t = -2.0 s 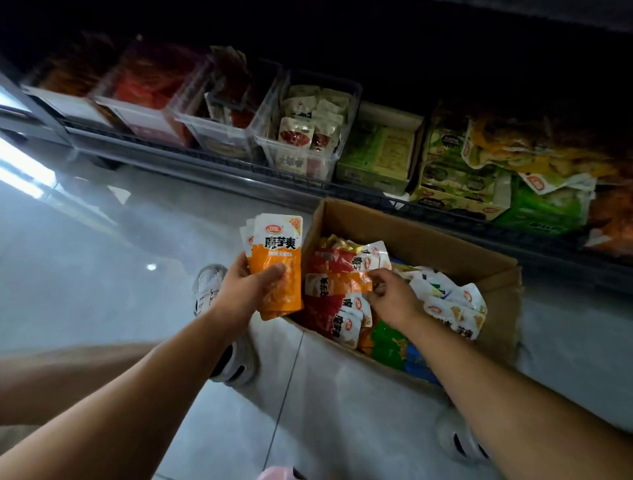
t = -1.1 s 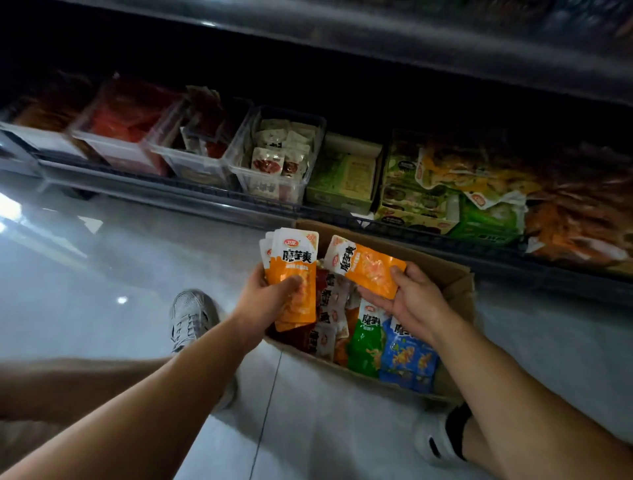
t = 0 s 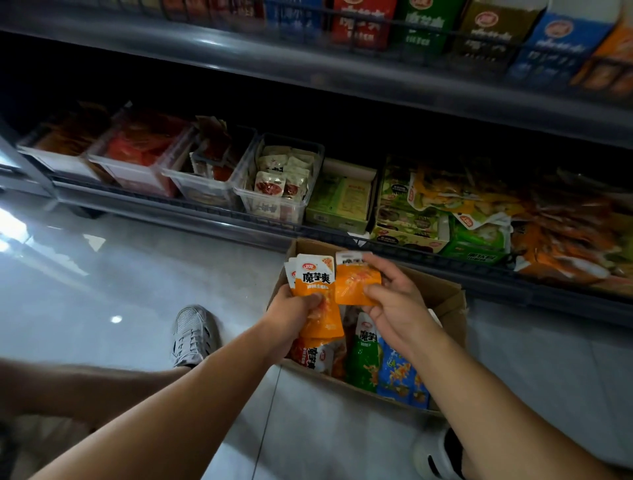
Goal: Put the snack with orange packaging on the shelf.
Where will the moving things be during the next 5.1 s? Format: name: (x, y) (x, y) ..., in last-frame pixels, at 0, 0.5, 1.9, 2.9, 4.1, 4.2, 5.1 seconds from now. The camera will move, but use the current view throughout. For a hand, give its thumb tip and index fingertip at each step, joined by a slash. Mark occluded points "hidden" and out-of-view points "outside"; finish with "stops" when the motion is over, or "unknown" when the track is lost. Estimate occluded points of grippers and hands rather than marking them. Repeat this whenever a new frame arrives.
stack of orange snack packets: (315, 295) (321, 284) outside outside outside outside outside
left hand: (322, 295)/(313, 283) (327, 283)/(320, 271) outside outside outside outside outside
right hand: (359, 290)/(359, 259) (340, 291)/(359, 265) outside outside outside outside outside

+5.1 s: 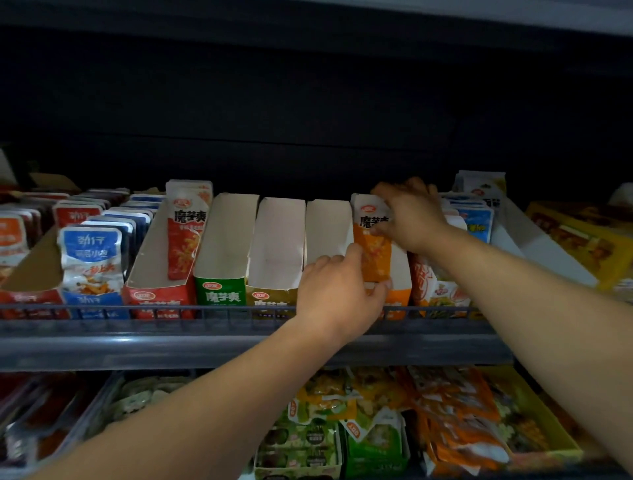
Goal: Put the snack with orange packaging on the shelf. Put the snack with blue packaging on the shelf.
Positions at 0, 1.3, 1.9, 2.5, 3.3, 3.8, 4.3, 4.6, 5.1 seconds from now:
stack of orange snack packets: (373, 236) (364, 263) hidden hidden hidden hidden hidden hidden hidden
left hand: (390, 275)/(363, 259) (205, 469)/(197, 464) outside outside outside outside outside outside outside
right hand: (370, 228)/(373, 196) outside outside outside outside outside outside outside outside

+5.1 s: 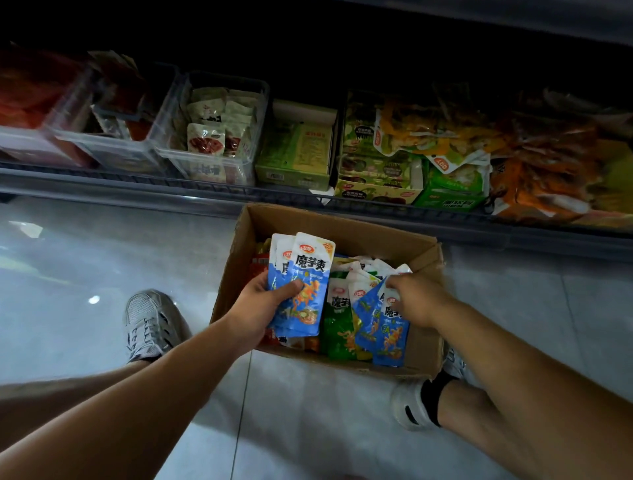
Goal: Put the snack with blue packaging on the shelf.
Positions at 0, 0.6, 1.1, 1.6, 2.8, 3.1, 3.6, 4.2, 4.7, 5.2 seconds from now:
stack of blue snack packets: (302, 285) (305, 286) (311, 288) (306, 286) (309, 284) (305, 284) (306, 283) (306, 276) (330, 234) (400, 147)
blue snack packet: (379, 299) (360, 299) (323, 291) hidden hidden hidden hidden hidden hidden hidden
blue snack packet: hidden hidden (371, 305) (378, 299) (321, 287) hidden hidden hidden hidden hidden
blue snack packet: (393, 335) (393, 335) (393, 335) (393, 335) (387, 313) (393, 329) (391, 329) (363, 279) hidden hidden
left hand: (301, 284)/(298, 274) (307, 287)/(304, 274) (313, 295)/(308, 280) (303, 293)/(298, 277) (303, 295)/(296, 277) (300, 295)/(292, 278) (300, 296)/(292, 278) (303, 288)/(294, 271) (323, 258)/(319, 237) (427, 170)/(395, 133)
right hand: (392, 299)/(386, 283) (367, 257)/(363, 256) (376, 271)/(367, 248) (385, 297)/(390, 299) (395, 295)/(387, 264) (388, 303)/(386, 276) (390, 305)/(385, 287) (370, 256)/(368, 244) (357, 215)/(368, 209) (387, 155)/(382, 118)

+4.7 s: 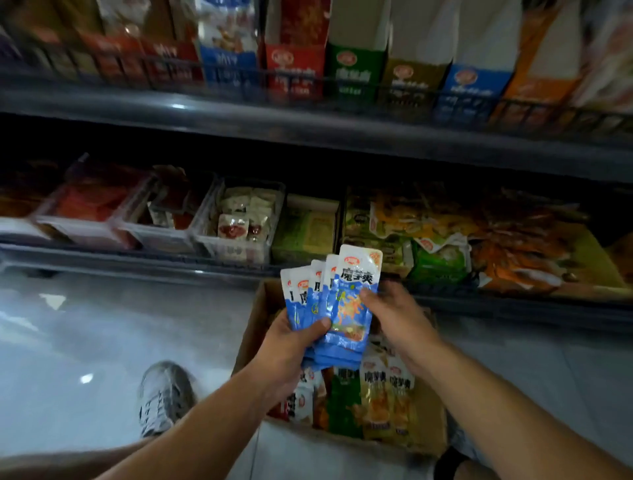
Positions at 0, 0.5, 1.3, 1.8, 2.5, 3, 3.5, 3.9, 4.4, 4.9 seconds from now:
stack of blue snack packets: (336, 307) (375, 252) outside outside (487, 41) (471, 37) (462, 27) (460, 27) (470, 18) (470, 18)
left hand: (330, 328)/(326, 309) (404, 261)/(380, 234) outside (476, 31)/outside (470, 58)/(457, 5) (471, 61)/(440, 28) (472, 59)/(442, 27) (471, 56)/(446, 25) (475, 18)/outside (335, 210)/(327, 199)
right hand: (358, 291)/(366, 285) (376, 249)/(371, 223) outside (505, 8)/outside (494, 51)/outside (481, 28)/outside (471, 3)/outside outside (517, 2)/outside (397, 274)/(394, 253)

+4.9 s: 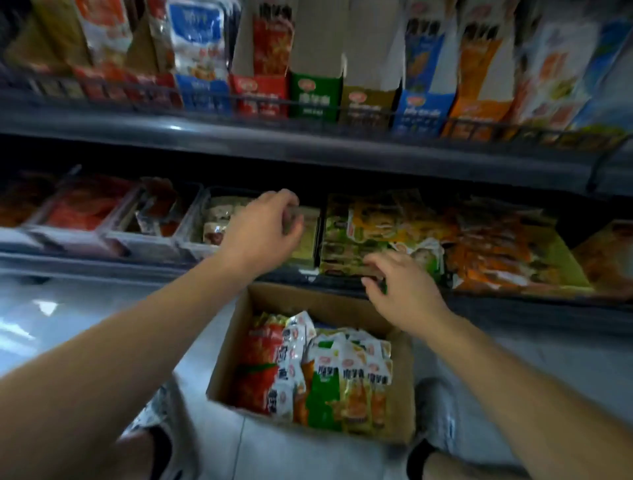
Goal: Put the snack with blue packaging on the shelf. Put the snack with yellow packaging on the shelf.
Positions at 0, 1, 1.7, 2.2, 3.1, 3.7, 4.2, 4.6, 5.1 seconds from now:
yellow snack packet: (354, 391) (350, 390) (292, 351) (281, 352) (276, 322) hidden hidden hidden hidden
yellow snack packet: (378, 394) (378, 394) (371, 394) (370, 396) (290, 337) (367, 176) (453, 64) outside (378, 38)
left hand: (303, 215)/(298, 205) (259, 346)/(256, 336) (293, 352)/(297, 346) (285, 353)/(287, 344) (290, 337)/(290, 327) (361, 188)/(368, 170) (426, 78)/(429, 75) (343, 80)/(351, 48) (347, 90)/(356, 74)
right hand: (363, 273)/(362, 255) (351, 382)/(356, 355) (364, 384)/(364, 352) (371, 379)/(363, 362) (333, 316)/(334, 302) (370, 181)/(369, 174) (449, 75)/(455, 47) outside (372, 55)/(379, 23)

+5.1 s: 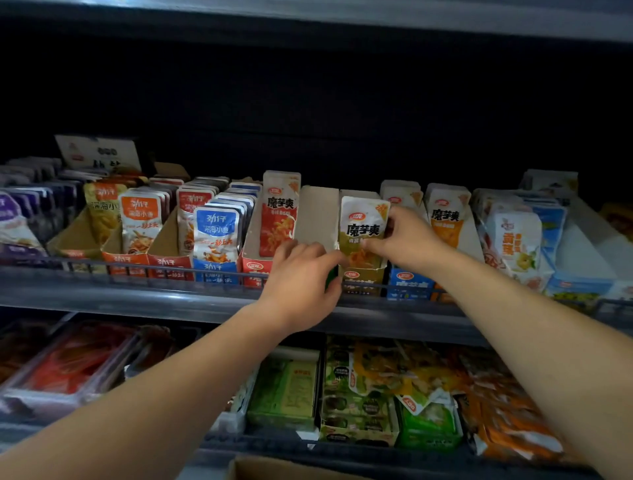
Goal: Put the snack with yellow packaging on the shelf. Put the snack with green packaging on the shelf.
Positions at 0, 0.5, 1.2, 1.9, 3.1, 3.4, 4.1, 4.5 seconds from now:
yellow snack packet: (362, 238) (363, 225) (356, 217) (356, 216) (352, 234) hidden hidden hidden
left hand: (340, 274)/(346, 259) (341, 270)/(346, 265) (344, 271)/(345, 266) (343, 272)/(344, 265) (279, 390)/(280, 380) outside outside outside
right hand: (359, 242)/(362, 219) (364, 225)/(368, 191) (369, 191)/(359, 174) (372, 192)/(362, 178) (345, 449)/(341, 426) outside outside outside

